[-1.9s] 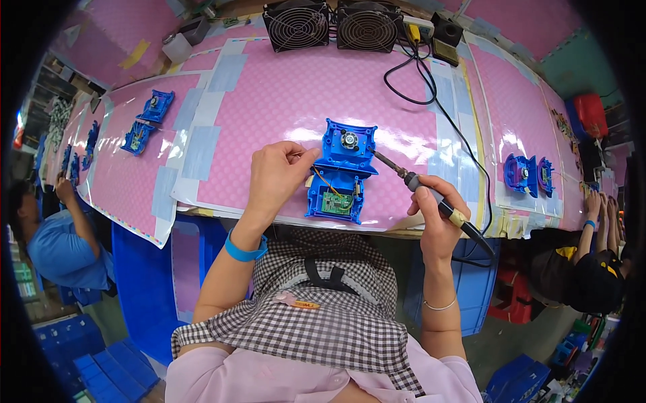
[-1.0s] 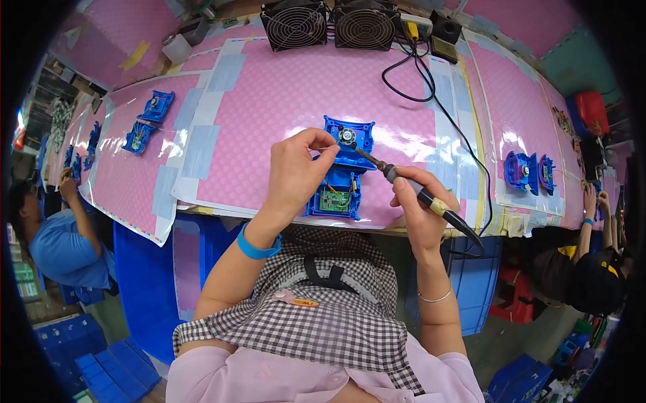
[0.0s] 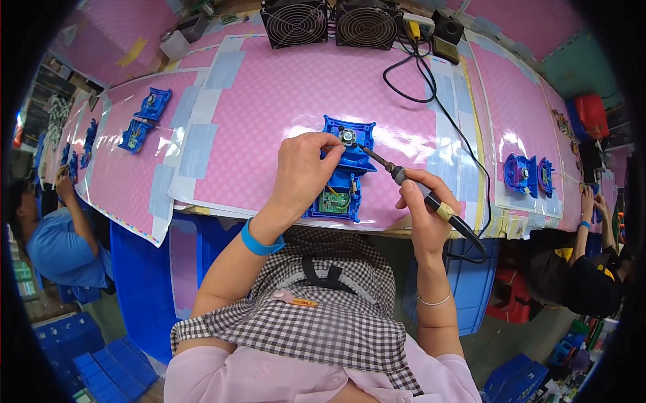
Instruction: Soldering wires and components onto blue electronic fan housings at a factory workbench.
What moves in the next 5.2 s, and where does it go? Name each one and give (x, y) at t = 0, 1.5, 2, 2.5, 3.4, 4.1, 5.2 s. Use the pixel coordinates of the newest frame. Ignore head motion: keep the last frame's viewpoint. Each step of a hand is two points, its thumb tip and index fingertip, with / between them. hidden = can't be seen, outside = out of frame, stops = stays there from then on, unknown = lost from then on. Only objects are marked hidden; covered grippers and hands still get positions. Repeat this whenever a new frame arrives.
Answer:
soldering iron: hidden (436, 185) (512, 201) (529, 200) (535, 193) (372, 168) (426, 193)
blue housing half with speaker: (348, 141) (348, 141) (344, 138) (179, 89) stops
blue housing half with circuit board: (335, 196) (335, 196) (335, 194) (156, 124) (163, 122) stops
blue housing half with speaker: (520, 174) (520, 174) (520, 174) (518, 169) (307, 143) (346, 148) (346, 148)
blue housing half with circuit board: (546, 177) (546, 177) (546, 177) (546, 177) (544, 173) (335, 202) (335, 202)
left hand: (340, 148)/(335, 143) (337, 149)/(335, 142) (346, 175)/(330, 166) (160, 101)/(158, 104) (307, 169)/(317, 149) (270, 188)/(257, 195) (296, 157)/(304, 153)

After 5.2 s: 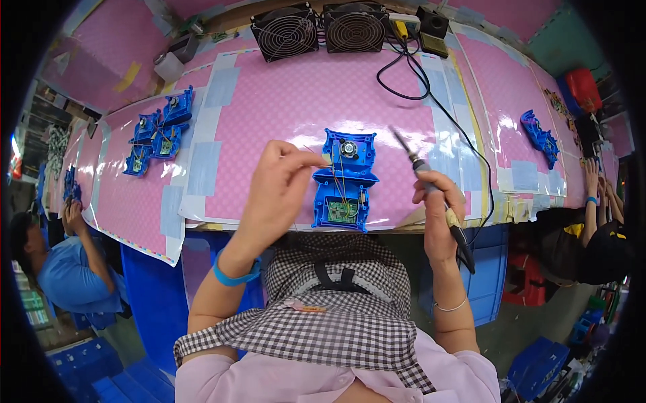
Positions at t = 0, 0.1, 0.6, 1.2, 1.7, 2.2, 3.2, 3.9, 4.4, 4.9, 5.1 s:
soldering iron: (432, 187) (423, 197) (409, 197) (427, 197) (420, 196) (420, 196) (422, 197) (431, 200) (434, 197) (411, 195) (407, 194)
left hand: (304, 165)/(311, 161) (314, 166)/(328, 158) (333, 161)/(335, 153) (344, 166)/(345, 158) (354, 163)/(357, 158) (339, 160)/(332, 153) (350, 169)/(351, 165) (350, 169)/(350, 165) (342, 157)/(341, 150) (338, 164)/(337, 157) (337, 164)/(336, 158)
right hand: (428, 191)/(423, 175) (415, 196)/(408, 186) (398, 194)/(393, 180) (418, 191)/(414, 180) (410, 189)/(405, 180) (409, 192)/(406, 182) (411, 192)/(408, 180) (422, 193)/(418, 182) (423, 196)/(427, 180) (398, 193)/(399, 177) (393, 190)/(393, 175)

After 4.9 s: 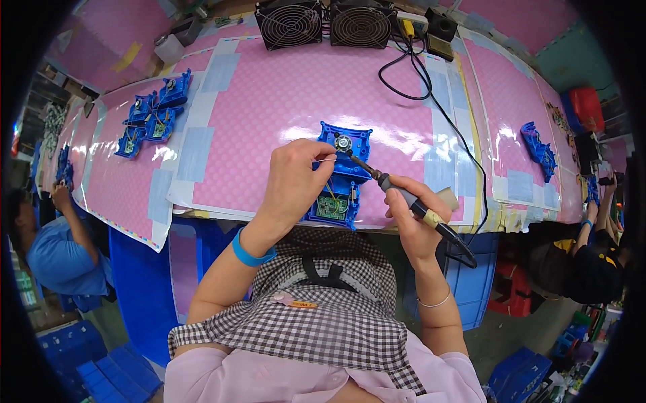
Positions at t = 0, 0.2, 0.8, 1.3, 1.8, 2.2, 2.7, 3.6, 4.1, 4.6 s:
soldering iron: (404, 195) (399, 193) (423, 194) (446, 195) (336, 173) (285, 123) (536, 157) (530, 152) (483, 191) (370, 187)
blue housing half with speaker: (344, 147) (344, 147) (344, 147) (344, 147) (315, 127) (180, 84) (180, 84) (180, 84) hidden hidden
blue housing half with circuit board: (334, 201) (334, 201) (334, 201) (334, 201) (300, 183) (161, 122) (161, 122) (161, 122) hidden hidden
blue housing half with speaker: (533, 140) (533, 140) (533, 140) (533, 140) (533, 140) (533, 140) (537, 143) (503, 138) (433, 118) (339, 138)
blue housing half with circuit board: (546, 160) (546, 160) (546, 160) (546, 160) (546, 160) (546, 160) (546, 160) (537, 133) (462, 151) (317, 182)
left hand: (331, 158)/(330, 151) (329, 158)/(329, 152) (330, 160)/(330, 153) (331, 159)/(331, 154) (203, 167)/(218, 188) (195, 198)/(205, 194) (189, 181)/(203, 175) (459, 139)/(459, 134) (397, 130)/(401, 126) (253, 156)/(252, 164)
right hand: (390, 192)/(392, 176) (385, 189)/(386, 173) (408, 189)/(411, 174) (432, 199)/(427, 191) (309, 212)/(325, 185) (252, 147)/(275, 130) (531, 154)/(534, 152) (531, 147)/(531, 146) (467, 192)/(472, 195) (364, 200)/(370, 198)

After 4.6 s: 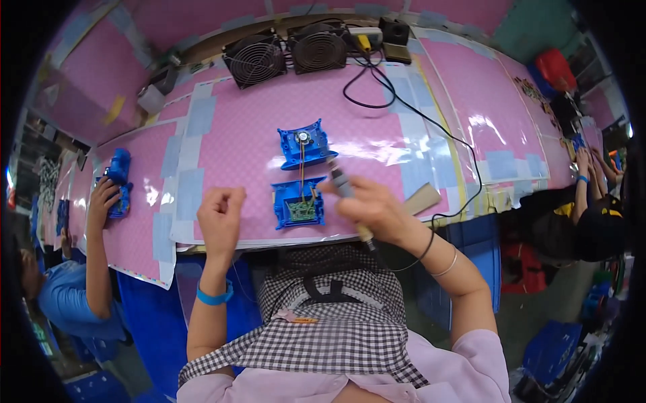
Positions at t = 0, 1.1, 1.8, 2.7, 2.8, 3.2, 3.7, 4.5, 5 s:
soldering iron: (348, 199) (403, 187) (390, 189) (392, 187) (396, 183) (388, 188) stops
blue housing half with circuit board: (300, 204) (313, 211) stops
left hand: (240, 189)/(241, 196) (293, 171)/(281, 176) (298, 176)/(298, 171) (304, 176)/(304, 168) (312, 175)/(313, 167) (317, 170)/(318, 164) (318, 162)/(317, 156) (303, 165)/(296, 171) (320, 170)/(317, 167)
right hand: (345, 212)/(350, 210) (418, 197)/(397, 171) (378, 185)/(375, 174) (378, 184)/(376, 173) (382, 179)/(381, 169) (374, 183)/(372, 173) stops

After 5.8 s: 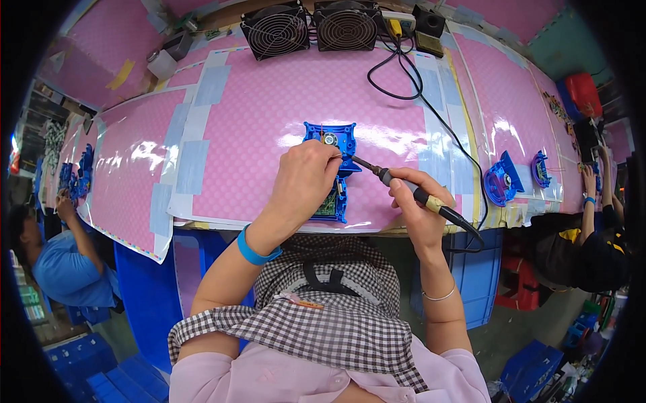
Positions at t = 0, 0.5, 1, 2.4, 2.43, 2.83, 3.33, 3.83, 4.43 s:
soldering iron: (408, 188) (412, 188) hidden (410, 188) (406, 187) (396, 184) (391, 182) (410, 183) (464, 199)

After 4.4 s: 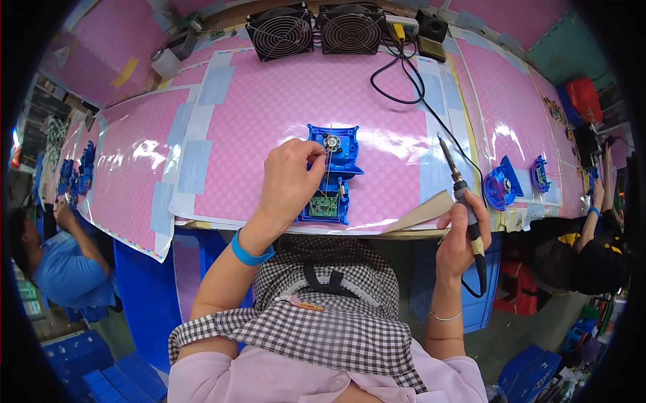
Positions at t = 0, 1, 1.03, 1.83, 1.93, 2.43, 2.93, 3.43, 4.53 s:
soldering iron: (465, 204) (472, 191) (479, 195) (450, 195) (418, 202) (355, 146) (427, 183) (410, 196) (390, 192)
blue housing half with speaker: (333, 147) (178, 122) (172, 118) (154, 123) stops
blue housing half with speaker: (502, 183) (437, 159) (415, 160) (326, 127) (328, 122) (323, 123) (333, 148) stops
blue housing half with circuit board: (540, 174) (540, 174) (540, 174) (416, 164) (378, 181) (296, 196) (323, 199) stops
left hand: (322, 157)/(320, 153) (180, 137)/(173, 136) (173, 135)/(169, 138) (320, 142)/(303, 154) (319, 151)/(307, 166) (280, 202)/(262, 211) (267, 168)/(263, 174) (319, 164)/(326, 151) (319, 156)/(319, 149)
right hand: (456, 206)/(463, 190) (471, 180)/(485, 180) (474, 180)/(488, 179) (421, 197)/(436, 194) (387, 213)/(400, 209) (336, 157)/(339, 146) (401, 190)/(404, 174) (399, 195)/(395, 184) (376, 188)/(376, 176)

